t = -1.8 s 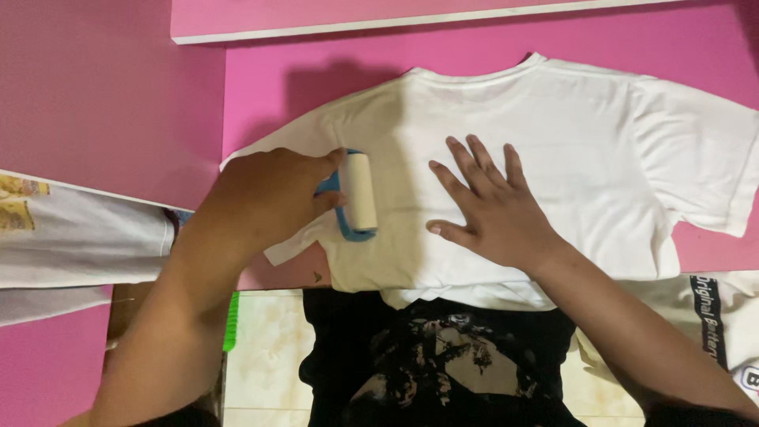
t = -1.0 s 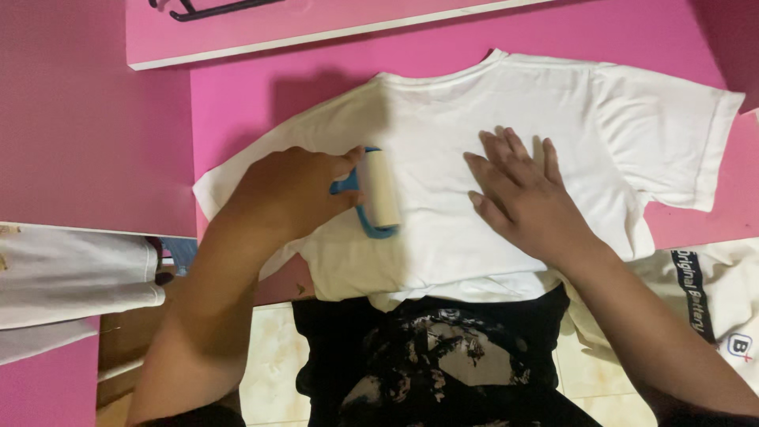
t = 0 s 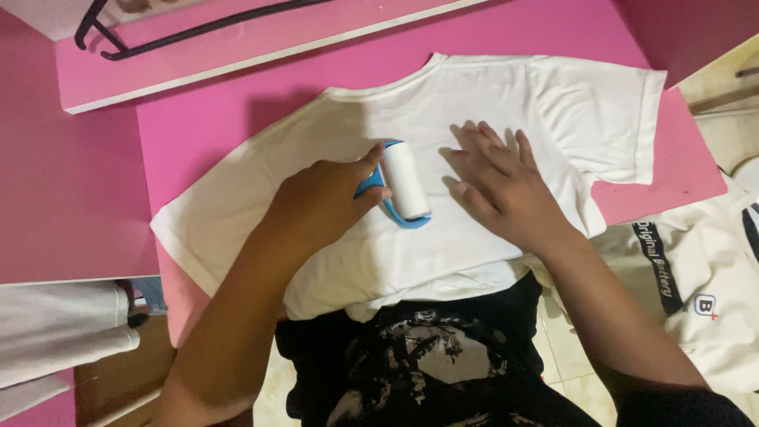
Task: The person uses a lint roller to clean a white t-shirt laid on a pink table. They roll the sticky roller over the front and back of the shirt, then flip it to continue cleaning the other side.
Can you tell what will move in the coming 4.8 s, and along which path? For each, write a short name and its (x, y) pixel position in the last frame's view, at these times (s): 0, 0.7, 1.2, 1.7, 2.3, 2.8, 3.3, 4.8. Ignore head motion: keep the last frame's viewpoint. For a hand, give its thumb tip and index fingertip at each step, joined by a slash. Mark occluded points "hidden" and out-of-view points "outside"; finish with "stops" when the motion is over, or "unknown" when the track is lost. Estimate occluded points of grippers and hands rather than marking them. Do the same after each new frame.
blue-handled lint roller: (397, 183) (439, 170) (459, 167) (472, 163) (557, 148) (551, 143) (567, 171) (521, 201)
left hand: (379, 194)/(374, 145) (424, 183)/(418, 134) (447, 178)/(440, 131) (470, 170)/(457, 128) (543, 154)/(537, 105) (543, 150)/(539, 104) (558, 179)/(548, 130) (507, 210)/(500, 162)
right hand: (460, 188)/(450, 150) (510, 182)/(510, 144) (572, 159)/(568, 128) (586, 154)/(589, 132) (587, 154)/(587, 133) (626, 147)/(622, 134) (605, 179)/(609, 165) (613, 163)/(607, 146)

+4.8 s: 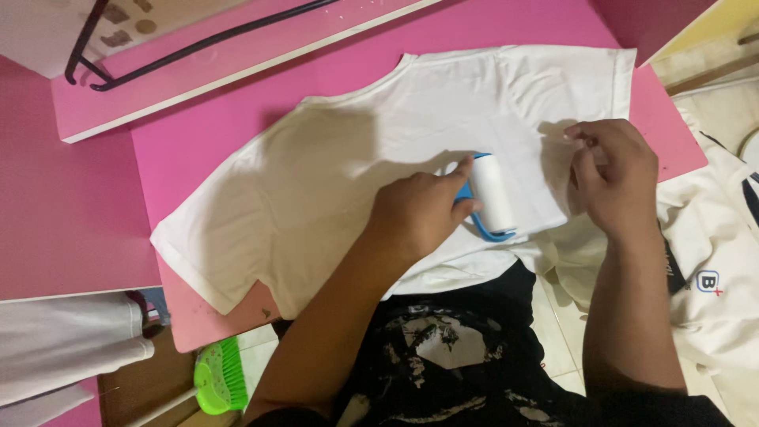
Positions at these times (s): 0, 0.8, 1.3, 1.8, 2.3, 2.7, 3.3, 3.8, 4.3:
blue-handled lint roller: (485, 196) (432, 211) (401, 223) (404, 222) (391, 220) (428, 191) (385, 231) (355, 248) (323, 260)
left hand: (471, 206)/(462, 158) (429, 225)/(417, 176) (398, 234)/(387, 186) (398, 235)/(384, 188) (390, 234)/(366, 192) (425, 207)/(398, 163) (384, 247)/(359, 202) (350, 261)/(339, 214) (314, 272)/(310, 225)
right hand: (576, 148)/(567, 132) (517, 166)/(492, 144) (496, 171)/(471, 154) (483, 182)/(464, 147) (484, 166)/(471, 139) (488, 164)/(468, 140) (462, 181)/(455, 156) (454, 182)/(445, 150) (406, 219)/(396, 183)

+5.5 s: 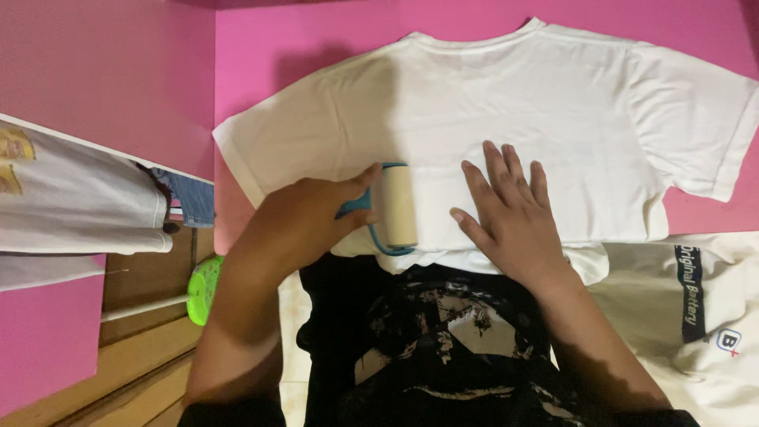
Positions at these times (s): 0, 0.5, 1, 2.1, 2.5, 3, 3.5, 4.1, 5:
blue-handled lint roller: (390, 208) (379, 192) (448, 173) (439, 105) (266, 15) outside stops
white t-shirt: (486, 148) (486, 148) (486, 148) (486, 148) (486, 148) (491, 140) (496, 110) (491, 114) (507, 121)
left hand: (377, 214)/(379, 158) (366, 204)/(361, 152) (429, 186)/(425, 134) (403, 145)/(397, 91) (253, 45)/(229, 7) (394, 108)/(387, 53) (390, 54)/outside (345, 39)/(346, 36) (345, 18)/outside
right hand: (456, 213)/(470, 164) (458, 210)/(473, 159) (513, 182)/(528, 137) (560, 173)/(561, 130) (553, 167)/(552, 134) (576, 93)/(590, 39) (592, 46)/outside (609, 29)/(618, 19) outside

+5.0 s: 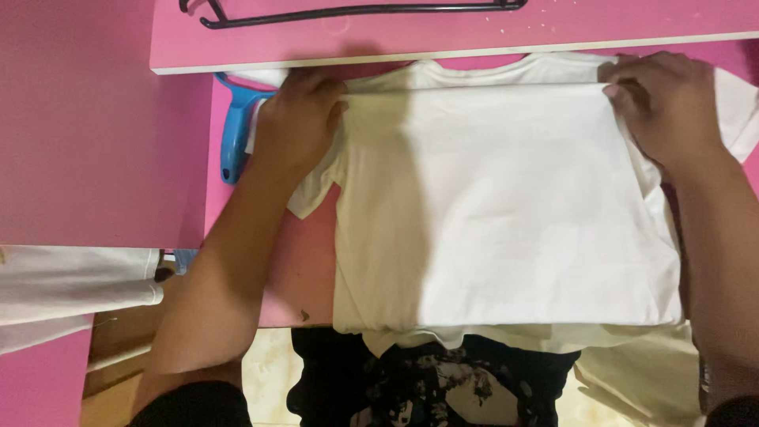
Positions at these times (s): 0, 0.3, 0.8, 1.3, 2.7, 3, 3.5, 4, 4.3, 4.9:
blue-handled lint roller: (245, 98) (245, 98) (245, 87) (331, 126) (388, 153) (395, 152) (407, 147) (426, 138) (420, 147) (492, 141)
left hand: (334, 105)/(335, 90) (272, 133)/(250, 89) (231, 104)/(216, 80) (307, 152)/(291, 95) (378, 178)/(378, 114) (386, 171)/(389, 112) (389, 166)/(392, 107) (400, 160)/(403, 97) (405, 167)/(406, 110) (476, 163)/(478, 94)
right hand: (610, 80)/(605, 73) (553, 116)/(550, 100) (399, 217)/(374, 177) (405, 219)/(386, 189) (465, 136)/(445, 112) (466, 133)/(446, 111) (462, 125)/(439, 99) (471, 111)/(440, 76) (537, 114)/(517, 89) (639, 137)/(636, 117)

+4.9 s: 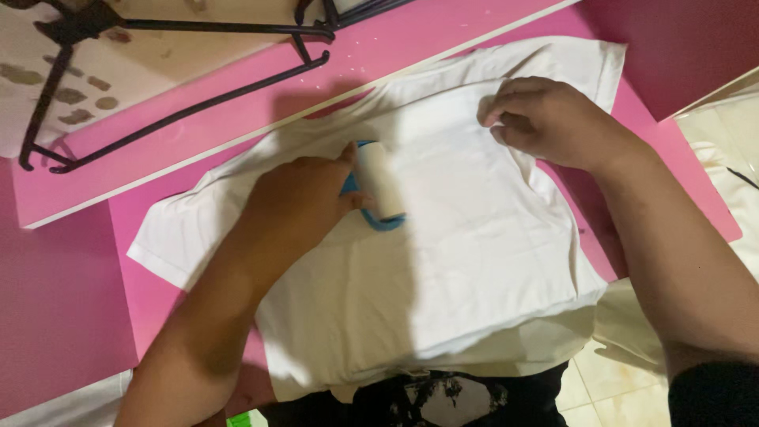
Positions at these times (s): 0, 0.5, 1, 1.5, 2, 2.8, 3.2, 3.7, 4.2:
blue-handled lint roller: (374, 183) (436, 164) (495, 142) (517, 144) (474, 157) (420, 176) (404, 190) (400, 196) (390, 202)
left hand: (371, 204)/(353, 146) (438, 179)/(413, 123) (492, 159)/(470, 101) (506, 169)/(489, 104) (468, 178)/(458, 113) (415, 199)/(400, 136) (405, 211)/(384, 147) (398, 223)/(368, 163) (387, 225)/(363, 160)
right hand: (496, 136)/(486, 122) (534, 143)/(540, 130) (540, 154)/(551, 127) (553, 137)/(549, 125) (514, 128)/(512, 118) (462, 176)/(451, 134) (462, 187)/(454, 142) (440, 183)/(429, 144) (438, 183)/(426, 144)

